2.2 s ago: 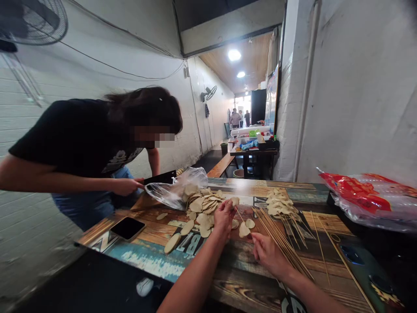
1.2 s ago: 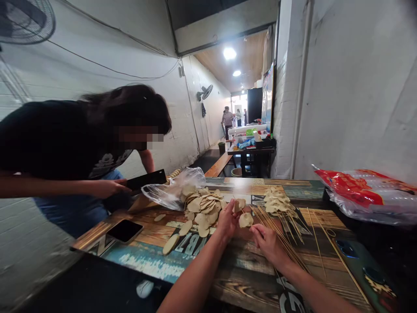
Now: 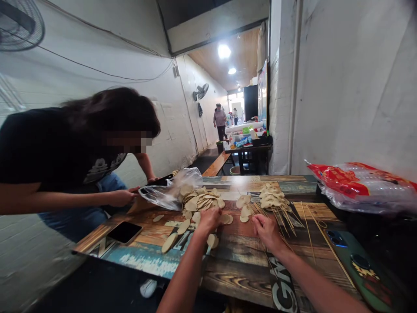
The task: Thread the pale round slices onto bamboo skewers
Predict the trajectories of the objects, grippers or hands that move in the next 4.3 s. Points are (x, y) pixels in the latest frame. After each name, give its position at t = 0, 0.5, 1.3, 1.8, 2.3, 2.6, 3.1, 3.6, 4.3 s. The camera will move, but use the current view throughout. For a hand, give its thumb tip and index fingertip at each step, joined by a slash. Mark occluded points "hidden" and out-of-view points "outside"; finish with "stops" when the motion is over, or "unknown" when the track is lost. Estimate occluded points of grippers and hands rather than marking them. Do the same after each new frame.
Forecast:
bamboo skewer loaded with slices: (246, 208) (238, 215) stops
pale round slice: (242, 201) (235, 208) stops
pale round slice: (220, 204) (222, 193) (224, 196) (230, 198) (228, 198) (226, 197) (226, 201) (225, 202) (229, 198)
left hand: (221, 225)/(222, 218) (227, 198)/(226, 199) (222, 196)/(222, 194) (229, 197)/(228, 196) unknown
right hand: (252, 217)/(252, 227) (248, 225)/(248, 235) (247, 227)/(247, 239) stops

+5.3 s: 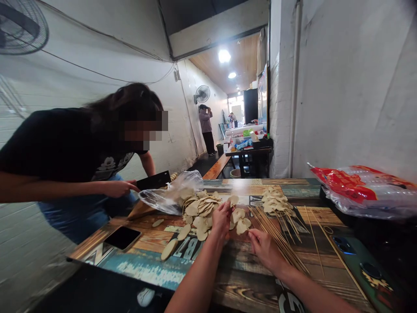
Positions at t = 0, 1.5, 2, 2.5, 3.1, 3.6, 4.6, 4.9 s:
bamboo skewer loaded with slices: (240, 220) (241, 219) (241, 216) (241, 218) (249, 204) (243, 209) stops
pale round slice: (233, 201) (232, 202) (233, 199) (235, 206) (244, 194) (236, 198) stops
left hand: (232, 200)/(230, 202) (230, 200)/(233, 201) (232, 199)/(236, 201) (233, 200)/(234, 202) (229, 215)/(226, 213) (226, 217)/(224, 214) (238, 205)/(240, 205) (239, 206)/(240, 206)
right hand: (249, 232)/(250, 245) (250, 230)/(249, 242) (251, 228)/(249, 239) (251, 231)/(250, 243) (258, 221)/(255, 230) (255, 225)/(252, 234) (250, 226)/(250, 238) (250, 226)/(247, 235)

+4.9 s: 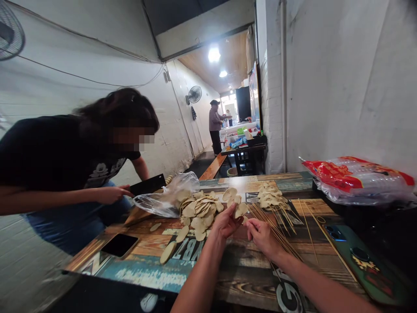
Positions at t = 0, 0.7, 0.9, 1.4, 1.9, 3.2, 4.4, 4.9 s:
bamboo skewer loaded with slices: (239, 209) (239, 207) (239, 208) (240, 212) (241, 212) (237, 217) (238, 210) (231, 219)
left hand: (235, 204)/(236, 204) (241, 206)/(240, 206) (237, 201)/(240, 203) (236, 200)/(237, 203) (234, 200)/(238, 203) (228, 199)/(228, 201) (222, 208)/(221, 210) (215, 200)/(214, 201)
right hand: (246, 222)/(244, 231) (246, 221)/(245, 231) (248, 221)/(245, 229) (246, 223)/(247, 235) (246, 222)/(246, 234) (245, 227)/(246, 238) (248, 224)/(248, 234) (245, 231)/(248, 243)

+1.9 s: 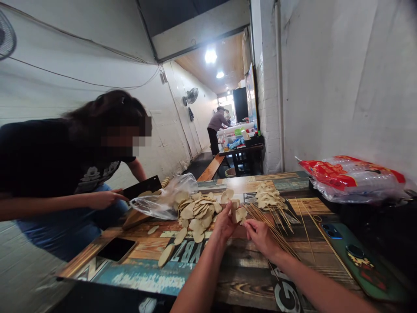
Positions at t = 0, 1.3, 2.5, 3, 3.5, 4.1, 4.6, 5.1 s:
bamboo skewer loaded with slices: (238, 212) (235, 218) (236, 211) (229, 220) stops
left hand: (232, 200)/(236, 203) (226, 199)/(226, 202) (220, 209)/(219, 210) (213, 201)/(212, 202) (214, 201)/(212, 201) (212, 200)/(211, 199) (213, 200)/(212, 199) (216, 201)/(216, 200)
right hand: (244, 223)/(244, 234) (243, 228)/(244, 239) (246, 224)/(246, 234) (243, 231)/(246, 243) (244, 232)/(248, 244) (244, 231)/(248, 244) (244, 232)/(248, 245) (244, 231)/(246, 243)

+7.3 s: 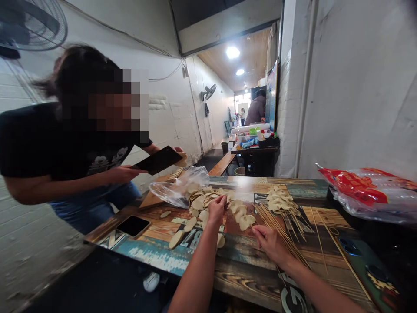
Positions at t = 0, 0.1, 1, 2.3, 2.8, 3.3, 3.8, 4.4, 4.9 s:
bamboo skewer loaded with slices: (240, 215) (241, 215) (238, 211) (242, 216) (243, 216) (243, 212) (243, 213) (282, 192) (280, 197)
pale round slice: (227, 199) (228, 199) (229, 195) (229, 208) (231, 209) (233, 202) (237, 203) hidden hidden
left hand: (229, 195)/(228, 196) (229, 196)/(229, 196) (224, 191)/(226, 193) (234, 199)/(233, 201) (234, 200)/(234, 202) (230, 196)/(232, 195) (235, 199)/(234, 196) (249, 217)/(251, 211) (247, 217)/(249, 213)
right hand: (253, 228)/(254, 241) (254, 228)/(255, 241) (252, 226)/(254, 241) (250, 229)/(252, 242) (252, 229)/(255, 242) (254, 227)/(257, 240) (256, 226)/(257, 238) (293, 203)/(291, 210) (322, 239)/(327, 244)

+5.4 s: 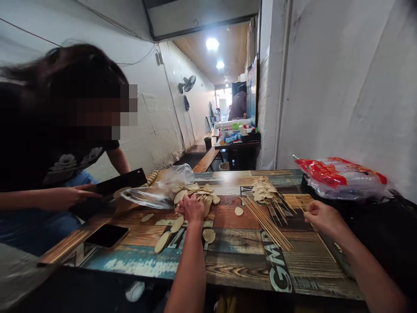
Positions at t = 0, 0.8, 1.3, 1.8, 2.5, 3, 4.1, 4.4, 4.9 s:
bare bamboo skewer: (303, 210) (257, 203) (257, 205) (256, 204) (243, 210) (250, 200) (239, 213) stops
pale round slice: hidden hidden hidden (232, 214) (224, 196) (218, 196) (226, 197) stops
left hand: (200, 198)/(197, 196) (213, 208)/(205, 209) (210, 206)/(209, 209) (233, 214)/(230, 213) (226, 196)/(221, 197) (219, 194)/(216, 196) (226, 195)/(224, 196) (227, 195)/(226, 198) (229, 196)/(228, 196)
right hand: (301, 213)/(297, 210) (247, 212)/(244, 218) (247, 213)/(245, 219) (250, 208)/(248, 215) (244, 217)/(238, 217) (254, 205)/(248, 204) (241, 219)/(234, 220) stops

